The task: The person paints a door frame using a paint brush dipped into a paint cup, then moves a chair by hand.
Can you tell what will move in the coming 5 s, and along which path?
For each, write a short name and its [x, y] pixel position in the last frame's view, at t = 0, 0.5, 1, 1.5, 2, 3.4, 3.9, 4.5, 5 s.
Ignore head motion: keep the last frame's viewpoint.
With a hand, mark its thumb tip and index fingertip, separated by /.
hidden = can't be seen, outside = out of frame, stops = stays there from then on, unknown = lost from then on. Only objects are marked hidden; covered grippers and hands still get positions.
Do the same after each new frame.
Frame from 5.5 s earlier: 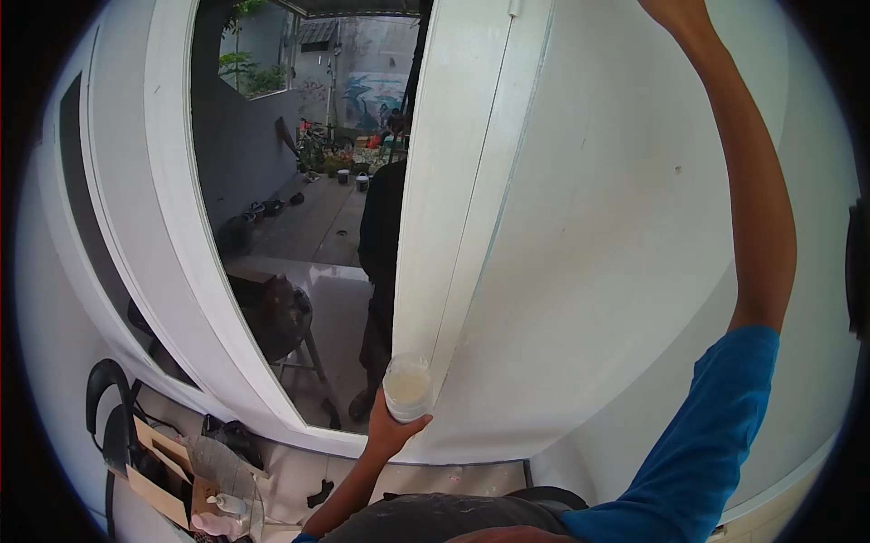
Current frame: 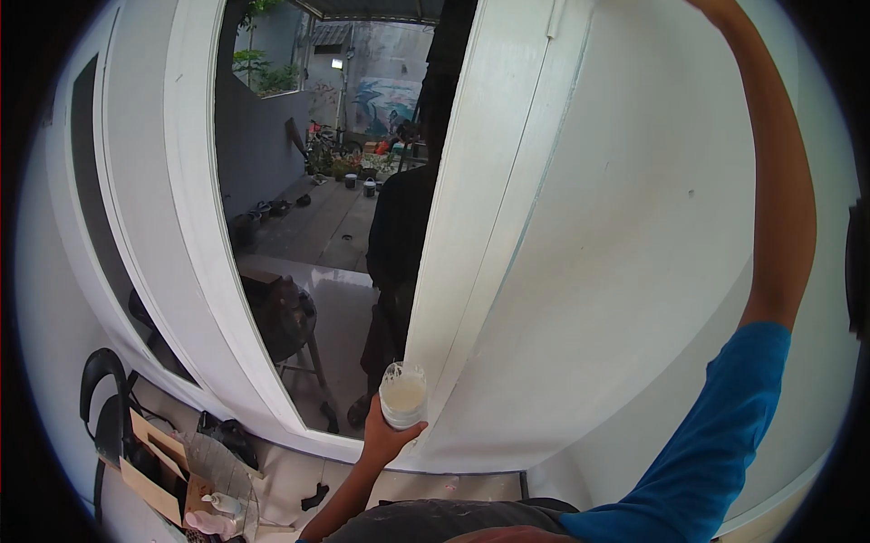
clear plastic paint cup: [404, 396] [406, 397] [403, 398] [418, 403] [417, 418] [327, 515] [327, 516] [364, 489] [407, 466]
paint brush with purple-tipped handle: hidden hidden hidden hidden [551, 316] [334, 522] [343, 525] [413, 489] [433, 467]
left hand: [424, 425]/[394, 392] [427, 427]/[396, 394] [426, 428]/[394, 395] [438, 434]/[403, 392] [435, 449]/[401, 407] [351, 541]/[310, 485] outside/[300, 484] [377, 517]/[336, 459] [417, 491]/[376, 436]
right hand: outside outside outside outside [556, 337]/[564, 317] [333, 531]/[333, 519] [341, 529]/[348, 519] [437, 477]/[441, 473] [434, 467]/[438, 457]

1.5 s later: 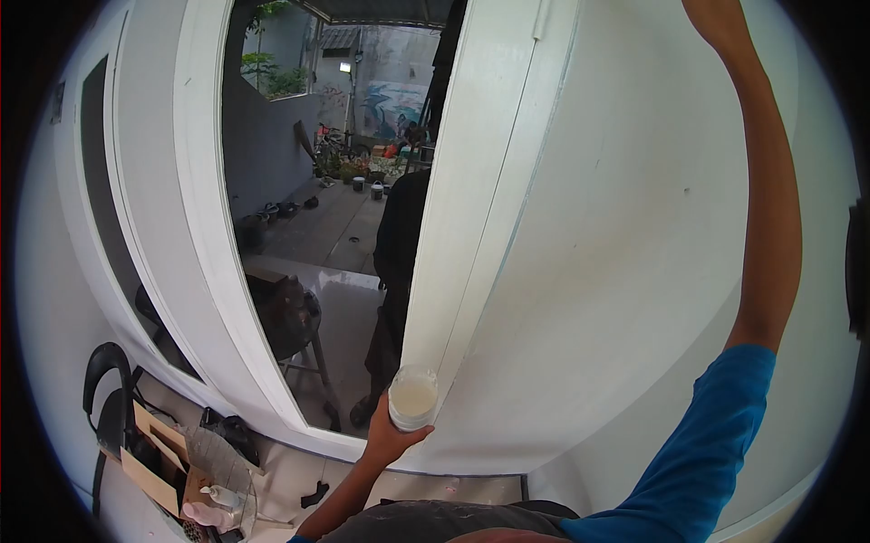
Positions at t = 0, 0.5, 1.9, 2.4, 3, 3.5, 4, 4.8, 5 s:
clear plastic paint cup: [413, 398] [412, 413] [319, 505] [319, 507] [357, 481] [401, 460] [403, 445] [414, 434] [417, 437]
paint brush with purple-tipped handle: hidden [531, 305] [324, 510] [331, 513] [403, 481] [422, 459] [420, 440] [443, 430] [446, 431]
left hand: [432, 430]/[399, 387] [429, 444]/[397, 402] [342, 532]/[303, 474] [331, 535]/[294, 474] [369, 510]/[330, 450] [409, 486]/[370, 429] [417, 469]/[380, 412] [422, 460]/[386, 405] [425, 463]/[390, 408]
right hand: outside [537, 327]/[542, 305] [323, 519]/[324, 507] [329, 516]/[337, 507] [426, 469]/[431, 465] [424, 459]/[428, 449] [419, 444]/[421, 437] [443, 429]/[451, 421] [447, 431]/[453, 423]

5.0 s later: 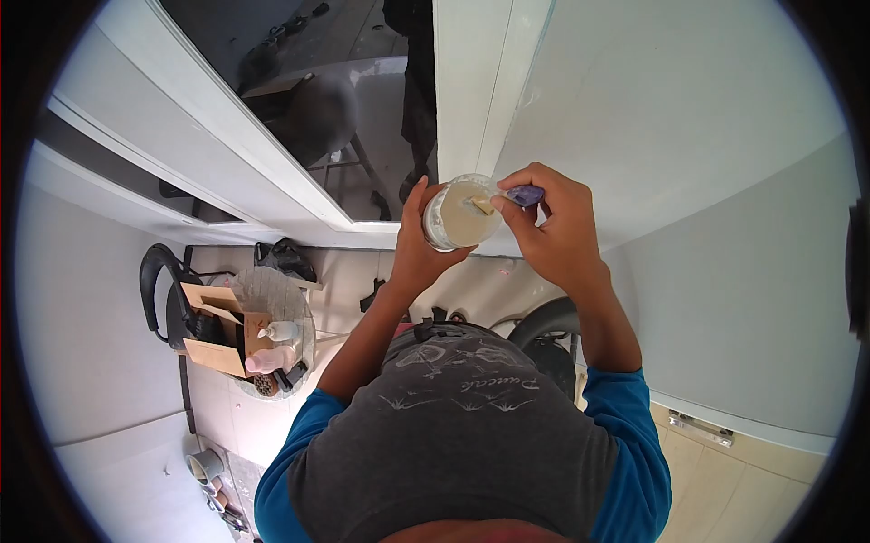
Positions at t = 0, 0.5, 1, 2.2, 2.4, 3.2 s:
clear plastic paint cup: [462, 213] [465, 222] [474, 228] [453, 207] [450, 199] [437, 178]
paint brush with purple-tipped handle: [498, 201] [503, 219] [522, 225] [519, 187] [518, 181] hidden
left hand: [473, 247]/[424, 177] [479, 256]/[427, 185] [483, 264]/[432, 190] [474, 247]/[414, 176] [474, 242]/[412, 172] [465, 225]/[399, 152]
right hand: [498, 201]/[507, 190] [501, 219]/[512, 207] [525, 216]/[535, 212] [550, 169]/[555, 168] [548, 160]/[551, 162] unknown

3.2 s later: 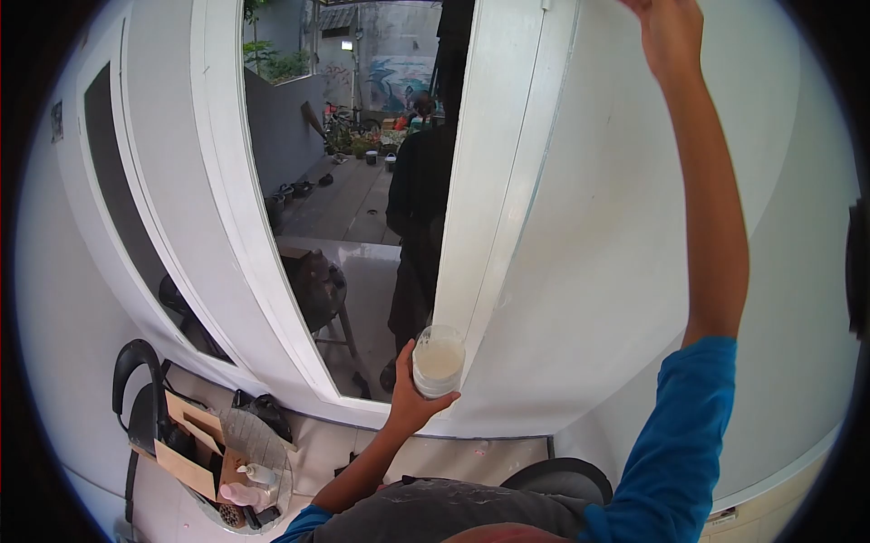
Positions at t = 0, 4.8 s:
clear plastic paint cup: [438, 362] [402, 358]
left hand: [457, 397]/[411, 341] [422, 389]/[376, 338]

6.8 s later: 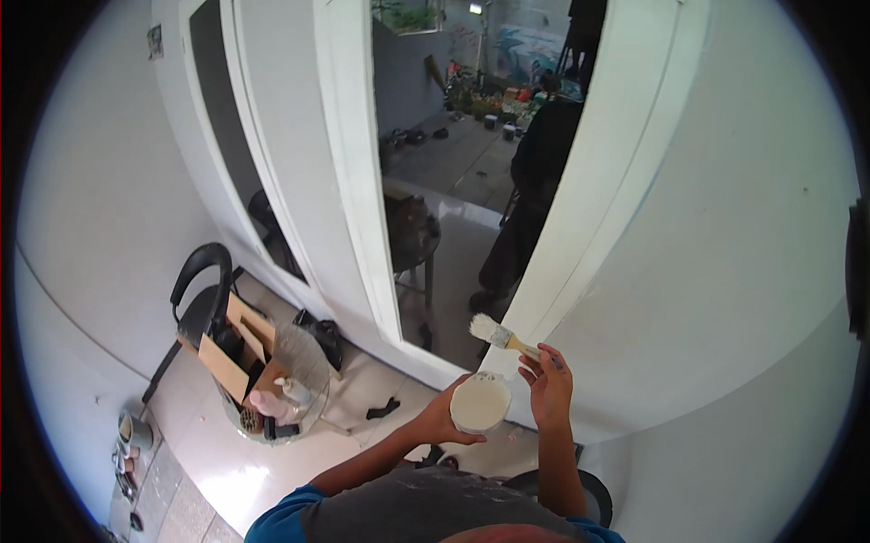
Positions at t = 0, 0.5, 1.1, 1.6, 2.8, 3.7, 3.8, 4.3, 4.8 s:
clear plastic paint cup: [480, 403] [384, 435] [278, 473] [254, 480] [232, 475] [238, 470] [240, 469] [237, 463] [240, 456]
paint brush with purple-tipped handle: [517, 345] [409, 387] [275, 439] [259, 437] [203, 474] [210, 476] [212, 476] [208, 467] [212, 461]
left hand: [483, 442]/[482, 379] [392, 476]/[382, 399] [293, 510]/[278, 448] [269, 515]/[245, 455] [255, 495]/[211, 455] [264, 490]/[225, 452] [265, 489]/[227, 452] [262, 483]/[227, 445] [263, 476]/[229, 438]
right hand: [545, 353]/[539, 345] [433, 392]/[428, 384] [301, 450]/[301, 438] [280, 449]/[279, 443] [207, 478]/[205, 468] [211, 481]/[209, 473] [211, 482]/[211, 474] [205, 473]/[206, 465] [207, 465]/[209, 457]

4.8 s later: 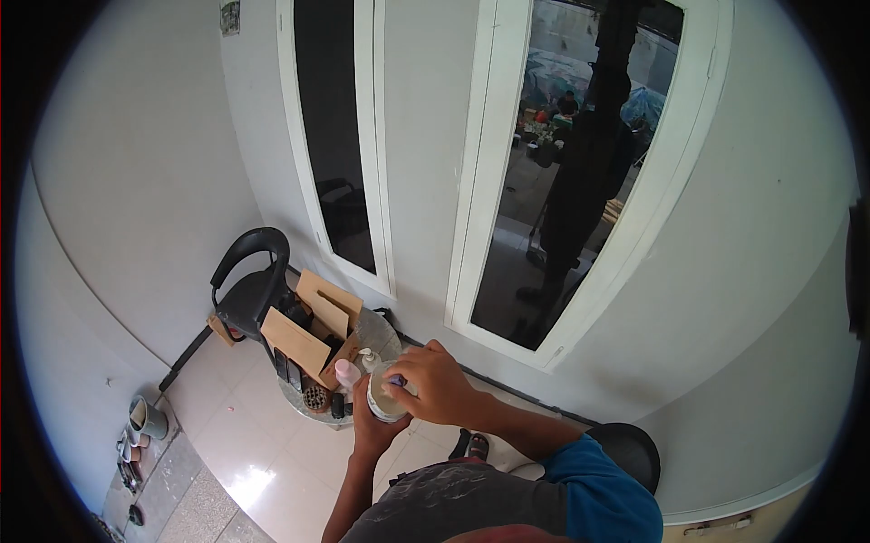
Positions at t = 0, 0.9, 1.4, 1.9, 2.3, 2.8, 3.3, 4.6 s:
clear plastic paint cup: [387, 395] [415, 360] [453, 312] [471, 283] [468, 252] [449, 232] [449, 229] [482, 185]
paint brush with purple-tipped handle: [394, 383] [433, 343] [476, 285] [505, 253] [498, 229] [490, 220] [457, 200] [545, 133]
left hand: [414, 413]/[376, 375] [434, 383]/[403, 344] [469, 336]/[437, 294] [484, 306]/[457, 271] [475, 277]/[458, 240] [456, 254]/[439, 225] [452, 251]/[438, 219] [486, 211]/[480, 184]
right hand: [387, 389]/[390, 380] [433, 345]/[433, 335] [483, 274]/[483, 270] [523, 233]/[522, 236] [508, 218]/[510, 218] [510, 209]/[512, 215] [456, 197]/[464, 193] [565, 130]/[555, 130]

